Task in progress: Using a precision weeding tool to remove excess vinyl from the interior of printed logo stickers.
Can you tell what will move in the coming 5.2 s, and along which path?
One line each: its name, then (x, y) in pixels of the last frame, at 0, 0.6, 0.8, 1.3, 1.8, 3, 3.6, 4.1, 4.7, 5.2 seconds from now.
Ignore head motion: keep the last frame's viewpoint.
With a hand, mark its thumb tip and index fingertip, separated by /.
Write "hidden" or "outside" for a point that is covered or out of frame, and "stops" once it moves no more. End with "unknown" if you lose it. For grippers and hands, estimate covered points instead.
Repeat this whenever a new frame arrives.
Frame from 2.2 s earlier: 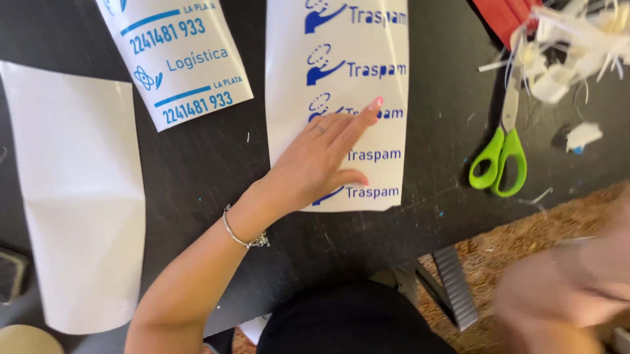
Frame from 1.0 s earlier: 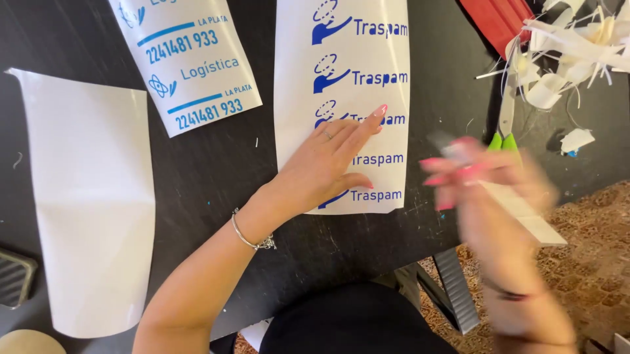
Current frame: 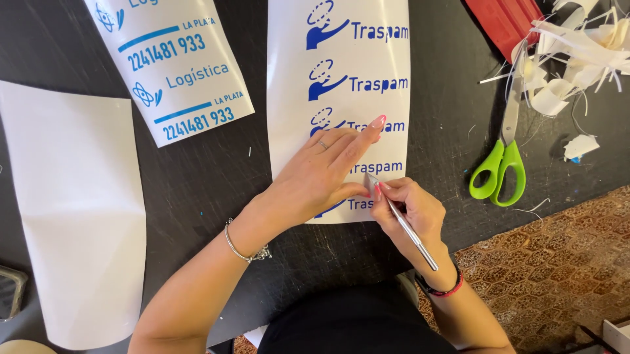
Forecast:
silver precision craft knife: (403, 222) (398, 220) (396, 218) (395, 218) (394, 218) (395, 217) (394, 217) (404, 227) (386, 225) (384, 223)
left hand: (372, 196)/(379, 126) (333, 181)/(371, 130) (332, 163)/(360, 121) (332, 157)/(362, 118) (331, 156)/(362, 118) (333, 155)/(363, 120) (345, 160)/(373, 125) (342, 154)/(369, 121) (345, 160)/(368, 121) (351, 160)/(366, 122)
right hand: (375, 191)/(383, 193) (370, 188)/(377, 189) (370, 187)/(375, 186) (370, 186)/(377, 187) (370, 185)/(378, 188) (369, 185)/(378, 189) (369, 185)/(378, 190) (380, 196)/(387, 200) (365, 195)/(369, 195) (362, 191)/(367, 194)

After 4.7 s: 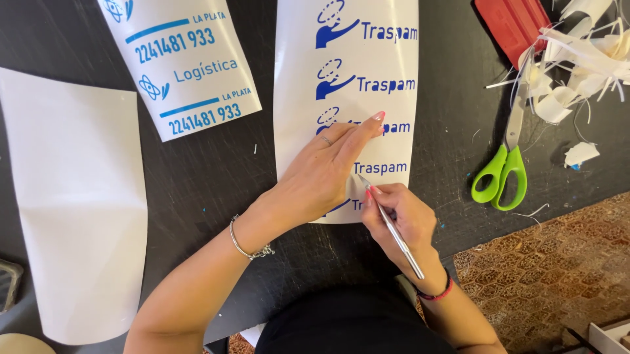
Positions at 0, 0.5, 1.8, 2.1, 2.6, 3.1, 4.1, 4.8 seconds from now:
silver precision craft knife: (390, 226) (389, 224) (392, 220) (391, 219) (389, 220) (390, 220) (405, 232) (471, 232)
left hand: (352, 160)/(378, 123) (358, 161)/(376, 124) (356, 163)/(375, 119) (354, 163)/(375, 120) (354, 162)/(375, 121) (357, 162)/(374, 121) (358, 156)/(379, 121) (376, 211)/(391, 133)
right hand: (370, 196)/(374, 196) (367, 192)/(372, 195) (369, 192)/(372, 186) (367, 193)/(372, 186) (366, 192)/(370, 186) (367, 191)/(371, 186) (382, 197)/(386, 196) (458, 193)/(461, 205)

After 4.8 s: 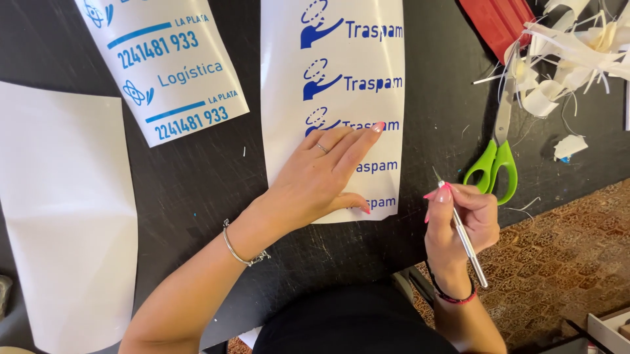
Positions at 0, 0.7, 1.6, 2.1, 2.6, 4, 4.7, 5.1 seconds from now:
silver precision craft knife: (461, 228) (401, 194) (394, 189) (395, 191) (396, 190) (399, 188) (414, 189) (403, 189)
left hand: (367, 210)/(378, 131) (360, 178)/(358, 114) (359, 175)/(353, 113) (358, 175)/(356, 114) (357, 175)/(355, 115) (353, 161)/(355, 111) (347, 152)/(349, 127) (375, 152)/(391, 116)
right hand: (446, 189)/(451, 201) (379, 160)/(382, 158) (372, 158)/(375, 159) (373, 157)/(377, 159) (373, 156)/(378, 158) (374, 154)/(380, 152) (389, 156)/(395, 157) (381, 156)/(389, 153)

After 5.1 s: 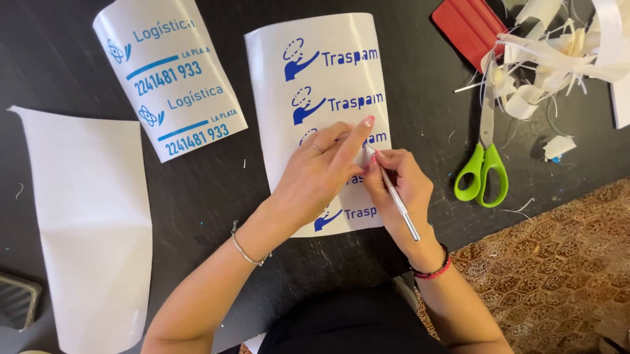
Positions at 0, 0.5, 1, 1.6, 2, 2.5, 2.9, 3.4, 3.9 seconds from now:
left hand: (363, 159)/(372, 124) (359, 163)/(361, 118) (360, 162)/(369, 121) (363, 159)/(368, 122) (365, 165)/(365, 114) (347, 150)/(349, 113) (353, 154)/(356, 113) stops
right hand: (371, 162)/(378, 159) (373, 160)/(378, 161) (370, 159)/(374, 157) (381, 158)/(386, 161) stops

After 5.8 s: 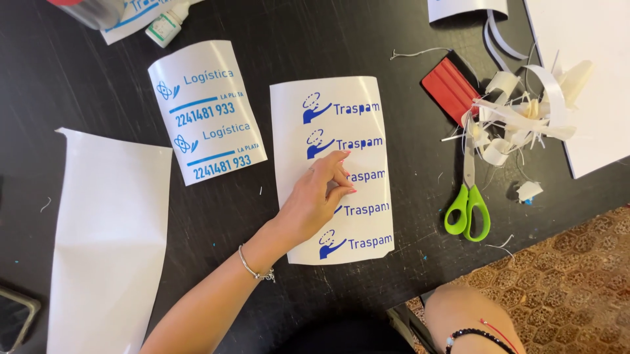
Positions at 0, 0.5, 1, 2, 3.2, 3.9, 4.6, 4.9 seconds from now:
left hand: (351, 190)/(349, 159) (350, 190)/(348, 161) (352, 192)/(349, 162) (347, 180)/(347, 140) (345, 181)/(344, 140) (345, 179)/(351, 143) (351, 185)/(362, 151) (349, 186)/(365, 156)

